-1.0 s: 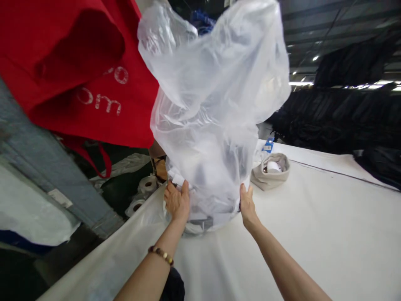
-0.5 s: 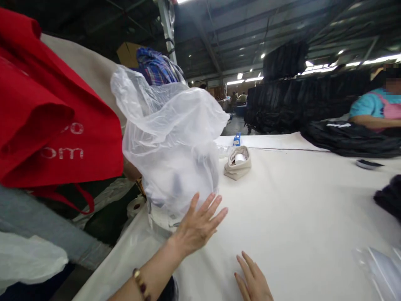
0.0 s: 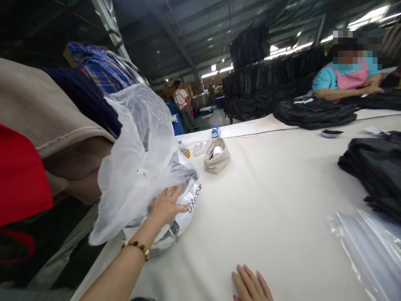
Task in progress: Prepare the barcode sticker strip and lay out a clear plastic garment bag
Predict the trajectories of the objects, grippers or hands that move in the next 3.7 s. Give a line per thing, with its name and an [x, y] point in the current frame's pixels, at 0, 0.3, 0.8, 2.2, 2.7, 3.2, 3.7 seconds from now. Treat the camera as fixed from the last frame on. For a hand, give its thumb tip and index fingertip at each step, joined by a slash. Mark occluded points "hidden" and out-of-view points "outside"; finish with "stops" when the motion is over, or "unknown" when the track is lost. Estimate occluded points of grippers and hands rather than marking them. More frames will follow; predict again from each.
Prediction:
large translucent bag of paper tags: [150, 180] [148, 174] [151, 165] stops
left hand: [185, 205]/[181, 186] [188, 176]/[176, 170] outside/[184, 291] unknown

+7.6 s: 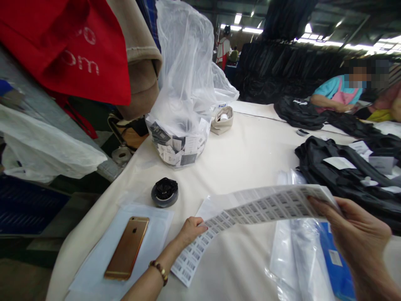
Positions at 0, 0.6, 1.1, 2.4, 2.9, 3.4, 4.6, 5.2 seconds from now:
long barcode sticker strip: [244, 211] [230, 214] [231, 220] [224, 227] [229, 229] [219, 269] [223, 267] [230, 272]
left hand: [206, 229]/[205, 233] [193, 260]/[196, 254] [196, 265]/[196, 259] [171, 254]/[182, 250] [198, 268]/[195, 267] [211, 263]/[201, 264] [212, 254]/[208, 257] [210, 246]/[206, 249]

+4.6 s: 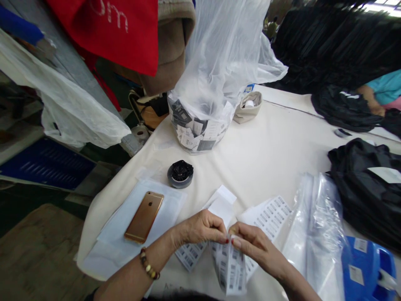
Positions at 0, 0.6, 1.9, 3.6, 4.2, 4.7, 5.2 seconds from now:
long barcode sticker strip: [241, 259] [248, 265] [252, 260] hidden hidden hidden [311, 222]
short white sticker backing strip: [219, 205] [219, 205] [219, 205] [212, 213] [234, 176] [275, 118] [275, 118]
left hand: [231, 244]/[224, 245] [227, 235]/[222, 237] [224, 219]/[218, 227] [203, 225]/[199, 210] [267, 176]/[262, 168] [286, 136]/[288, 135] [288, 245]/[284, 234]
right hand: [232, 244]/[233, 248] [235, 249]/[234, 247] [250, 265]/[240, 244] unknown

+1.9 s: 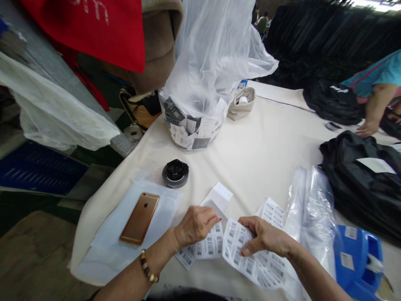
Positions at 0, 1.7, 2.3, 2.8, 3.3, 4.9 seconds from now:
long barcode sticker strip: [247, 255] hidden hidden hidden [303, 215] [182, 222]
short white sticker backing strip: [216, 201] [209, 211] [230, 173] [268, 114] stops
left hand: [219, 217]/[214, 225] [200, 223]/[196, 209] [261, 171]/[256, 164] [278, 131]/[280, 130] [281, 238]/[278, 227] unknown

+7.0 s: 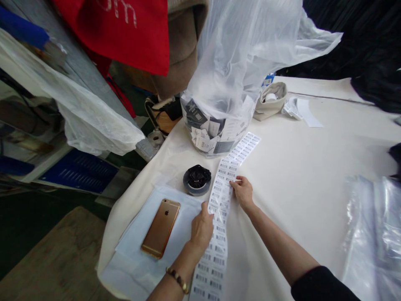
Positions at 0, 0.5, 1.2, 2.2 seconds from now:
long barcode sticker strip: [219, 209] [220, 210] [217, 226] [210, 224]
left hand: [210, 216]/[209, 206] [206, 217]/[213, 205] [207, 215]/[212, 203] [207, 281]/[207, 261]
right hand: [231, 182]/[234, 179] [233, 180]/[236, 175] [229, 212]/[231, 201] [200, 183]/[205, 179]

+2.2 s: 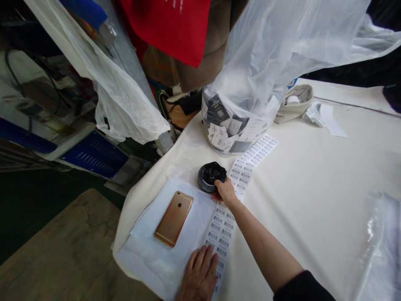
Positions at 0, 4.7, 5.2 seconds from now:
round black weight: [212, 176] [222, 176] [222, 176]
stack of clear plastic garment bags: [379, 255] outside outside
left hand: [218, 275]/[218, 256] outside/[368, 270] [394, 294]/[392, 283]

